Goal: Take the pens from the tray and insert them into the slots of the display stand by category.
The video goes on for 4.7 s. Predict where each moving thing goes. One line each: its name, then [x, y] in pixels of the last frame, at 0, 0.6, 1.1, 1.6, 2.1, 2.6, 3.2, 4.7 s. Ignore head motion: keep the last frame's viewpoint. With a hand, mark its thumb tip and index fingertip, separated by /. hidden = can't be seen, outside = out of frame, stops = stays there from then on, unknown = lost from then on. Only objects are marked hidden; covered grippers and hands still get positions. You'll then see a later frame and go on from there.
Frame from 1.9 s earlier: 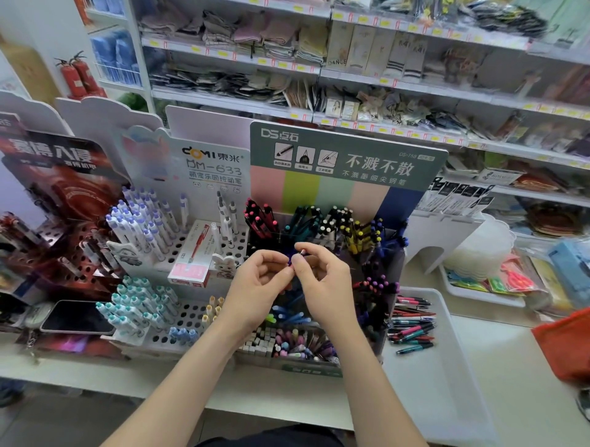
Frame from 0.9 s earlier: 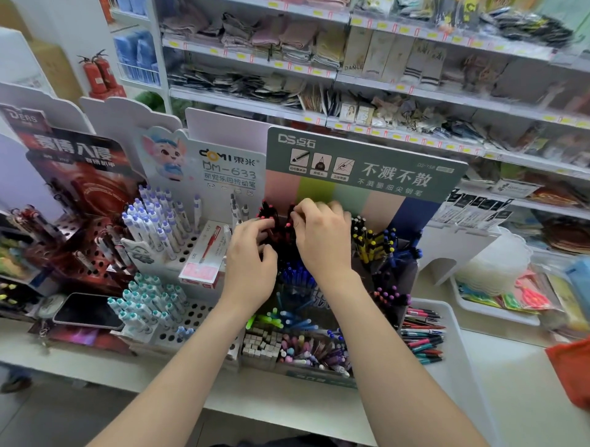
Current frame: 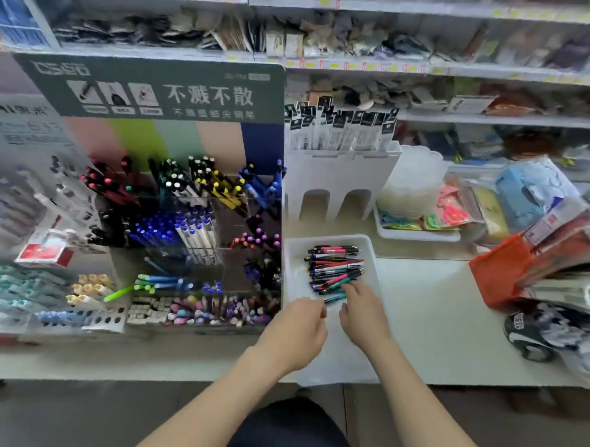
bunch of teal, pink, black and white pens: [334, 282] [330, 290] [325, 296] [343, 280] [343, 278] [296, 258] [189, 263] [109, 246]
white pen with blue tip: hidden hidden hidden hidden [363, 276] [341, 266] [241, 257] hidden
left hand: [321, 317]/[323, 313] [306, 335]/[297, 317] [301, 340]/[295, 329] [374, 285]/[356, 282] [363, 272]/[363, 274] [312, 243]/[308, 251] [211, 251]/[207, 258] [120, 224]/[130, 234]
right hand: [348, 307]/[345, 286] [347, 300]/[337, 273] [347, 305]/[340, 296] [335, 301]/[347, 275] [333, 308]/[352, 257] [332, 277]/[328, 250] [240, 258]/[233, 258] [149, 165]/[150, 151]

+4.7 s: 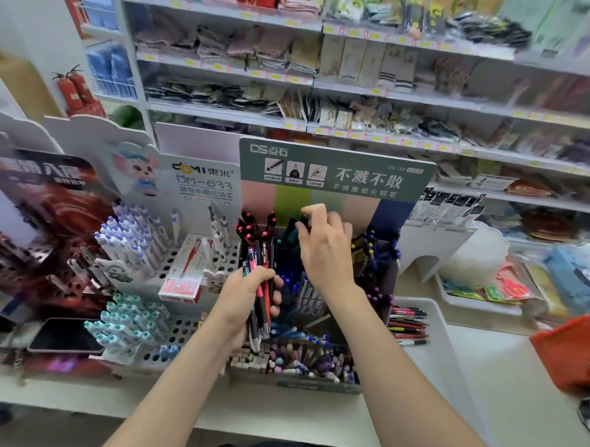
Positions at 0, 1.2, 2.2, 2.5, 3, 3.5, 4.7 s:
bunch of teal, pink, black and white pens: [257, 290] [224, 285] [248, 295] [244, 299] [245, 309] [253, 306] [251, 298]
teal pen: hidden hidden [293, 263] [296, 235] hidden hidden hidden
red pen: hidden hidden [254, 291] [251, 290] [255, 306] [286, 300] hidden
pink and black pen: hidden hidden hidden hidden [256, 281] [266, 292] [314, 262]
left hand: [274, 273]/[280, 282] [240, 280]/[235, 274] [266, 279]/[266, 274] [263, 282]/[262, 281] [254, 288]/[267, 300] [265, 296]/[268, 291] [266, 286]/[265, 281]
right hand: [302, 224]/[308, 214] [253, 268]/[256, 269] [314, 252]/[313, 236] [306, 229]/[307, 215] [291, 241]/[291, 227] [315, 269]/[315, 260] [337, 256]/[337, 254]

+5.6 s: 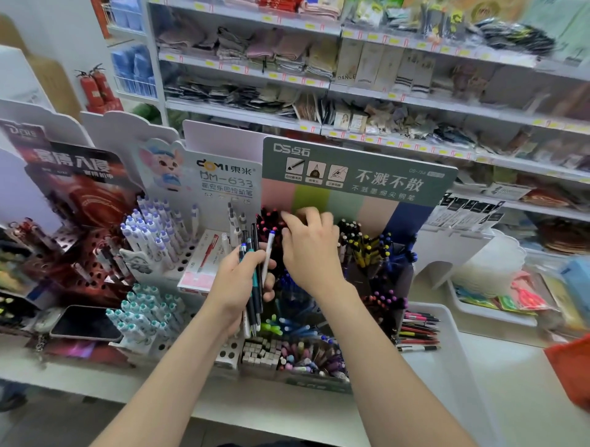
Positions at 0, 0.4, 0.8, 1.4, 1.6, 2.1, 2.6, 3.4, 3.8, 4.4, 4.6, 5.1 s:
bunch of teal, pink, black and white pens: [253, 281] [278, 284] [281, 295] [281, 312] [280, 317] [285, 326] [249, 305] [249, 296] [258, 301] [240, 305] [251, 309] [280, 325]
white pen with blue tip: [267, 258] [305, 266] [361, 282] [359, 283] [354, 305] hidden hidden hidden hidden hidden hidden hidden
black pen: hidden hidden hidden hidden hidden [313, 297] [320, 271] hidden hidden hidden hidden hidden
black pen: hidden hidden hidden hidden hidden hidden hidden [273, 277] [319, 262] hidden hidden hidden
white pen with blue tip: hidden hidden hidden hidden hidden hidden hidden hidden [270, 291] [248, 289] [264, 283] [362, 300]
left hand: [264, 253]/[270, 254] [293, 267]/[297, 271] [296, 277]/[299, 280] [299, 285]/[299, 289] [300, 290]/[299, 294] [305, 299]/[307, 301] [260, 281]/[262, 283] [263, 274]/[265, 284] [267, 289]/[272, 285] [249, 277]/[259, 288] [263, 281]/[277, 296] [292, 290]/[293, 300]
right hand: [290, 228]/[286, 214] [305, 262]/[297, 260] [381, 276]/[380, 263] [374, 277]/[379, 271] [373, 283]/[377, 272] [332, 297]/[321, 293] [344, 261]/[351, 252] [277, 261]/[272, 254] [361, 255]/[358, 248] [280, 265]/[275, 267] [267, 281]/[265, 280] [383, 291]/[390, 280]

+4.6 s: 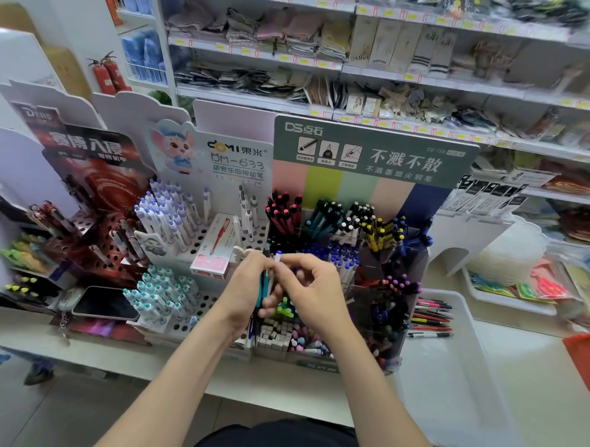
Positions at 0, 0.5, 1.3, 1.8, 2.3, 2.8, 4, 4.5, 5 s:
bunch of teal, pink, black and white pens: [263, 290] [292, 306] [311, 296] [284, 286] [279, 278] [285, 273] hidden hidden hidden
white pen with blue tip: [276, 265] [374, 283] hidden hidden hidden hidden hidden hidden hidden
teal pen: hidden hidden [319, 284] [359, 211] [326, 219] hidden hidden hidden hidden
teal pen: hidden hidden hidden [282, 284] [279, 278] [284, 273] [335, 218] hidden hidden
white pen with blue tip: hidden hidden hidden [289, 273] [283, 265] [288, 264] [286, 271] [325, 278] hidden
left hand: [274, 263]/[288, 278] [303, 273]/[304, 282] [324, 290]/[328, 298] [286, 250]/[309, 250] [283, 253]/[300, 240] [286, 246]/[297, 241] [292, 252]/[296, 237] [316, 274]/[319, 274] [319, 313]/[333, 304]
right hand: [279, 262]/[276, 261] [396, 274]/[404, 263] [332, 279]/[326, 277] [377, 210]/[380, 205] [336, 207]/[337, 209] [333, 209]/[334, 204] [331, 210]/[341, 220] [356, 251]/[346, 249] [340, 313]/[339, 312]

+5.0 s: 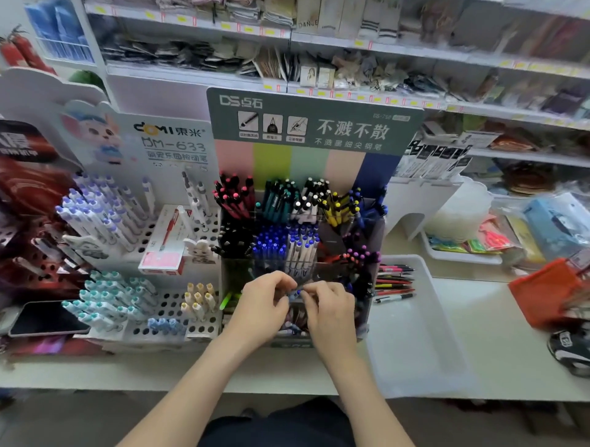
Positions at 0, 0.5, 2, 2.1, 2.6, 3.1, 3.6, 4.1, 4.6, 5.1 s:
bunch of red, yellow, black and white pens: [394, 282] [394, 282] [382, 293] [383, 292] [406, 285] [429, 290] [450, 280] [414, 261] [382, 264] [287, 258]
yellow and black pen: hidden hidden hidden hidden hidden hidden hidden [396, 283] [409, 296] [409, 296]
white pen with blue tip: hidden hidden hidden hidden hidden hidden hidden [439, 301] [408, 311] [338, 263]
left hand: [284, 295]/[297, 284] [355, 306]/[358, 303] [382, 336]/[376, 333] [382, 337]/[377, 334] [401, 328]/[396, 321] [421, 312]/[422, 309] [485, 283]/[464, 288] [432, 246]/[441, 263] [423, 252]/[404, 267] [313, 236]/[306, 261]
right hand: [305, 292]/[305, 291] [401, 295]/[387, 288] [400, 306]/[394, 292] [398, 305]/[395, 292] [410, 291]/[415, 287] [428, 299]/[432, 299] [443, 300]/[466, 246] [445, 275]/[423, 286] [398, 284]/[385, 298] [347, 277]/[337, 279]

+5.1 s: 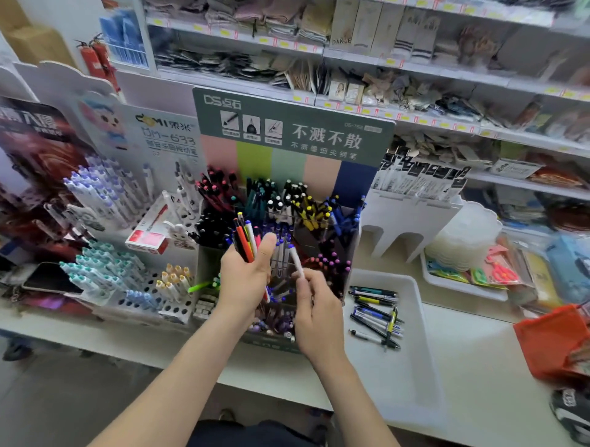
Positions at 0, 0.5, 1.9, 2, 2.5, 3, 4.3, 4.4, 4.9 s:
bunch of red, yellow, black and white pens: [248, 251] [236, 269] [184, 216] [184, 215] [186, 203] [194, 212] [240, 286] [244, 286] [205, 254]
white pen with blue tip: [297, 263] [283, 285] hidden hidden hidden hidden hidden hidden hidden
pink and black pen: hidden [245, 265] [219, 168] [229, 161] [213, 174] hidden hidden hidden hidden
white pen with blue tip: [253, 247] [237, 274] [200, 238] [201, 238] [204, 221] [215, 231] hidden hidden hidden
black pen: hidden hidden hidden hidden hidden hidden [255, 278] [258, 278] [253, 230]
left hand: [273, 232]/[267, 257] [234, 236]/[252, 267] [198, 205]/[204, 223] [199, 205]/[204, 223] [199, 189]/[205, 207] [209, 198]/[218, 218] [242, 267]/[262, 287] [248, 268]/[264, 287] [209, 251]/[216, 255]
right hand: [304, 278]/[293, 278] [277, 280]/[274, 280] [234, 163]/[233, 156] [244, 156]/[244, 146] [228, 181]/[220, 173] [239, 195]/[231, 182] [273, 277]/[270, 274] [276, 262]/[270, 257] [282, 218]/[292, 209]

